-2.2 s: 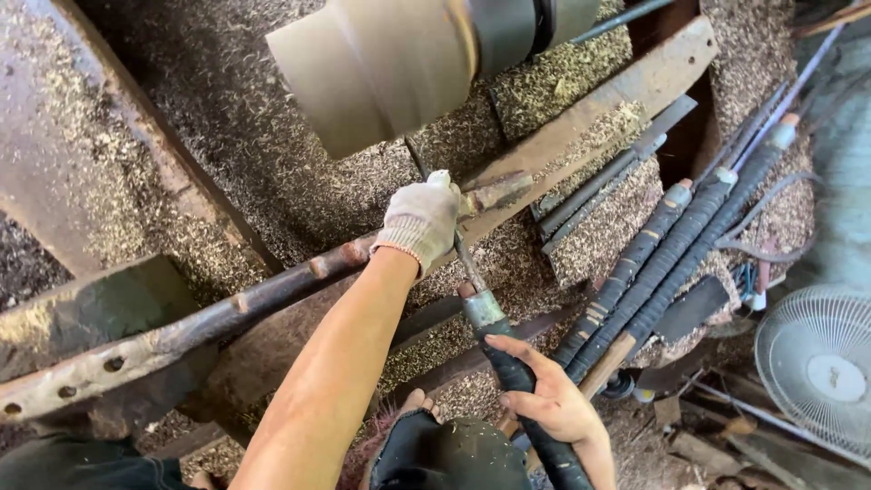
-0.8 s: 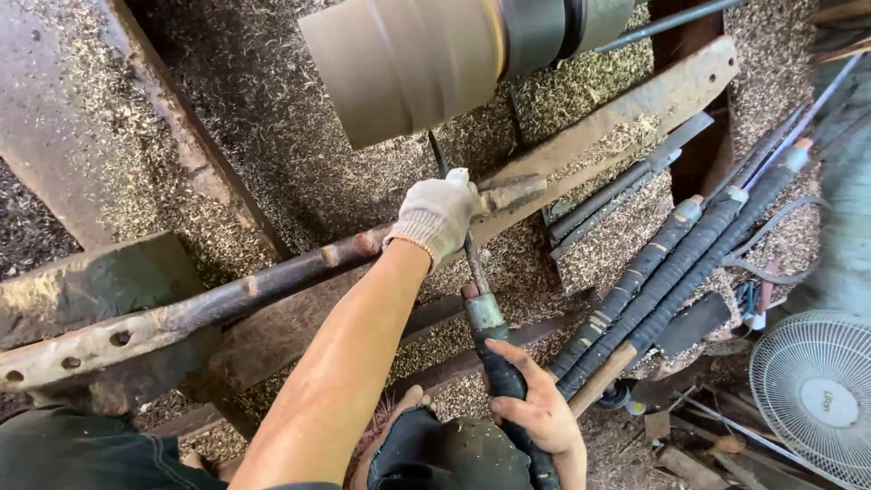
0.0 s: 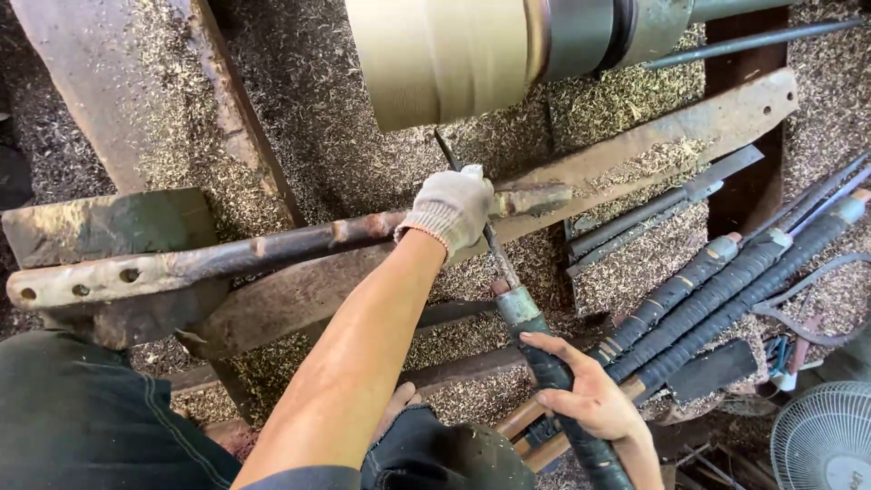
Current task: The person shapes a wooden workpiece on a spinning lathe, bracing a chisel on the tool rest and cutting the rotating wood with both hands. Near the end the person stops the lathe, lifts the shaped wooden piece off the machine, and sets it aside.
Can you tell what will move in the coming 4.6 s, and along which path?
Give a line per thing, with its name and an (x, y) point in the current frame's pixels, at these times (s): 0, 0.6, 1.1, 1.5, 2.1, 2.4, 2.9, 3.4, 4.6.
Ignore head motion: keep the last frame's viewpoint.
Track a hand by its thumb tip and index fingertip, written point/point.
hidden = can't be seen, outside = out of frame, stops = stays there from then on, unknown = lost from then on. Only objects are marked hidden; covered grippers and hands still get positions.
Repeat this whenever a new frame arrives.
long chisel with black wrapped handle: (520, 310) (491, 315) (493, 314) (513, 308) (510, 307) (498, 309) (494, 311) (518, 303) (489, 310)
left hand: (469, 215)/(465, 199) (479, 201)/(470, 190) (487, 185)/(472, 189) (466, 211)/(466, 189) (468, 217)/(469, 196) (485, 203)/(473, 208) (488, 187)/(473, 194) (471, 214)/(466, 191) (484, 190)/(475, 185)
right hand: (538, 403)/(525, 340) (490, 414)/(494, 349) (491, 412)/(494, 349) (529, 404)/(518, 343) (521, 407)/(513, 347) (498, 408)/(500, 347) (491, 409)/(497, 348) (538, 397)/(527, 339) (485, 408)/(493, 349)

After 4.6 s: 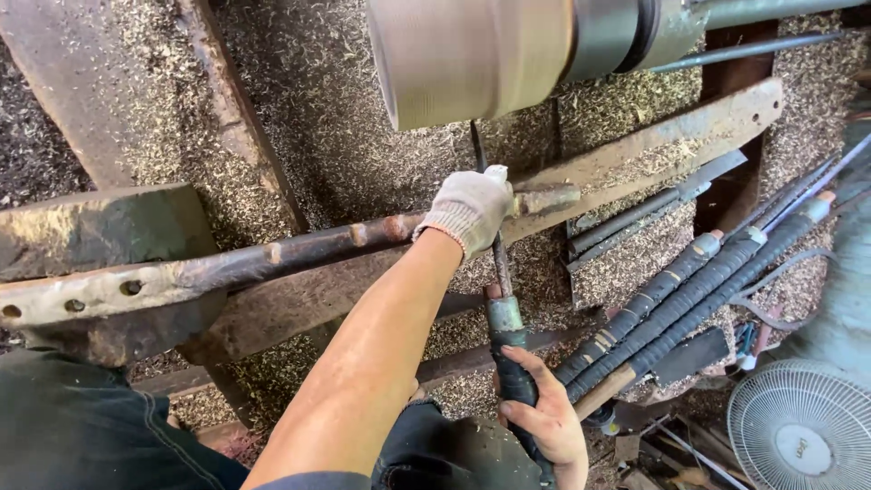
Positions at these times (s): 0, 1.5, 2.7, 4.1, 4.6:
long chisel with black wrapped handle: (505, 316) (514, 311) (531, 308) (522, 308) (532, 305)
left hand: (499, 197)/(487, 190) (482, 215)/(482, 196) (501, 204)/(509, 193) (494, 202)/(492, 193) (506, 188)/(490, 191)
right hand: (504, 411)/(507, 352) (520, 407)/(514, 349) (534, 405)/(523, 340) (530, 405)/(521, 341) (546, 398)/(533, 339)

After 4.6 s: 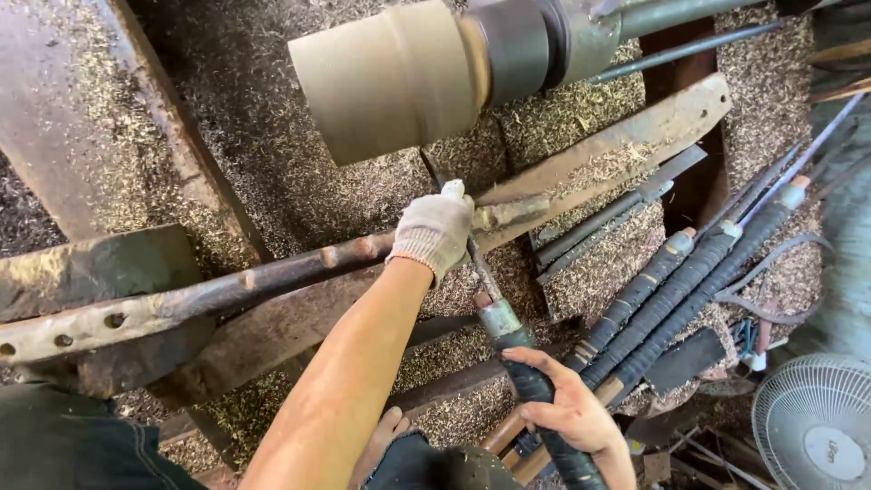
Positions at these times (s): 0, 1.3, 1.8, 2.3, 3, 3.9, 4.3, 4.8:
long chisel with black wrapped handle: (499, 321) (505, 323) (485, 329) (484, 324) (517, 314) (479, 328) (493, 324) (522, 310)
left hand: (462, 211)/(450, 216) (462, 231)/(464, 209) (466, 224)/(472, 205) (464, 226)/(475, 203) (460, 235)/(459, 215) (464, 227)/(472, 204) (464, 226)/(472, 202) (465, 235)/(459, 216)
right hand: (521, 415)/(506, 356) (527, 415)/(511, 360) (490, 425)/(489, 368) (485, 421)/(485, 362) (548, 400)/(529, 348) (475, 422)/(479, 367) (503, 416)/(498, 362) (553, 394)/(535, 346)

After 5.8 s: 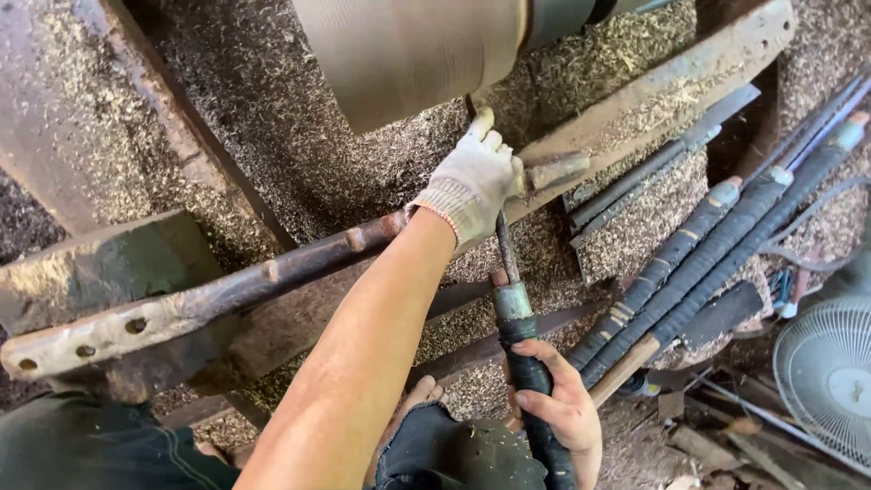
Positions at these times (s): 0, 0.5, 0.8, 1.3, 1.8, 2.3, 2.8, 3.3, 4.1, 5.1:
long chisel with black wrapped handle: (512, 302) (522, 304) (564, 290) (554, 290) (523, 298) (514, 297) (558, 282) (559, 281) (518, 293) (551, 354)
left hand: (489, 210)/(499, 163) (460, 197)/(494, 146) (526, 159)/(510, 175) (514, 162)/(510, 160) (503, 169)/(503, 160) (514, 160)/(503, 151) (500, 163)/(491, 155) (502, 174)/(501, 149) (519, 166)/(514, 152) (378, 160)/(311, 27)
right hand: (520, 400)/(519, 348) (534, 399)/(550, 313) (604, 390)/(600, 303) (577, 393)/(565, 313) (527, 401)/(526, 332) (512, 400)/(518, 333) (591, 382)/(570, 317) (590, 388)/(575, 331) (519, 398)/(519, 339) (563, 451)/(575, 365)

